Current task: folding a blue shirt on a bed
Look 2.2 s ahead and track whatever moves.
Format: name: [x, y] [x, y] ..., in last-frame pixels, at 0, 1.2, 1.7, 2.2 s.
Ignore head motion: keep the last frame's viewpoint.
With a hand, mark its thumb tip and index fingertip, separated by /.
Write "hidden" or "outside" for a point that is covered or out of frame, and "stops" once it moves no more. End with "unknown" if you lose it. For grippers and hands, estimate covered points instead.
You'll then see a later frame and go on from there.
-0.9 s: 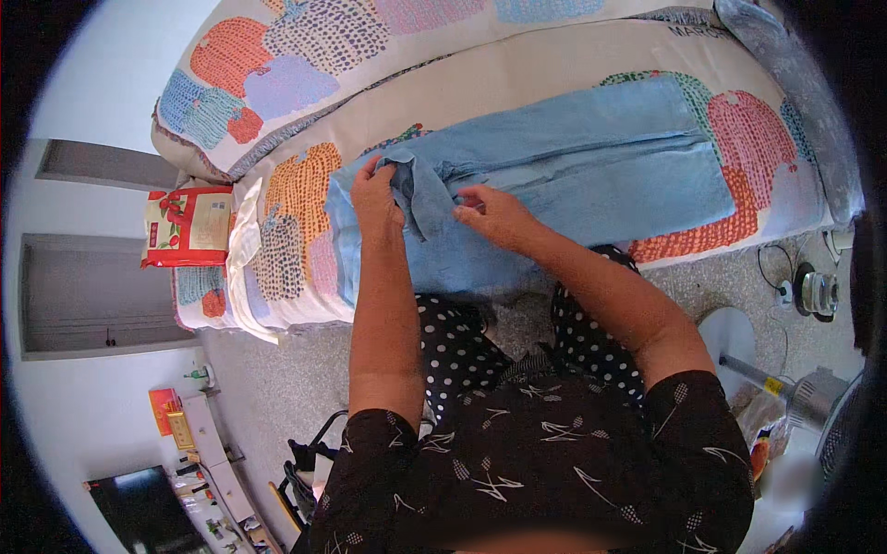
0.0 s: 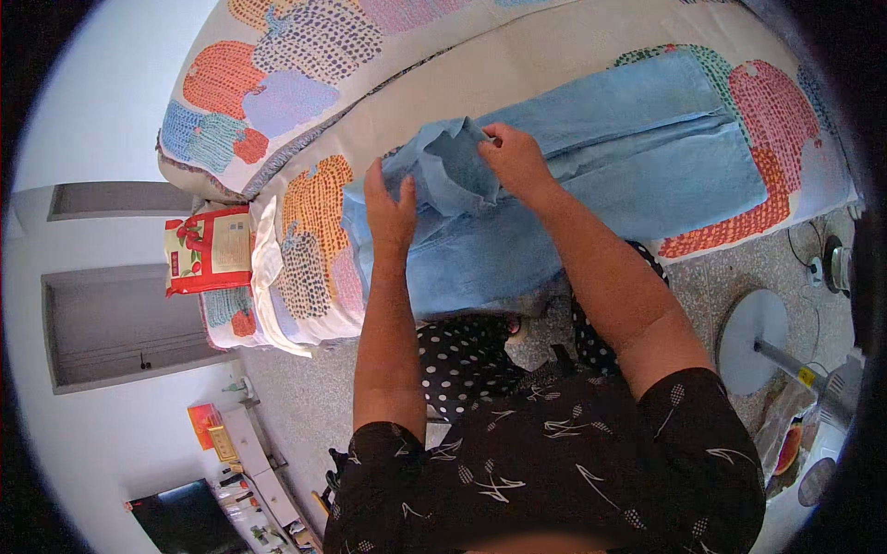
light blue shirt: [543, 180] [539, 190] [533, 196] [535, 196]
right hand: [483, 147]/[484, 133] [518, 144]/[538, 157] [507, 150]/[518, 159] [522, 162]/[524, 172]

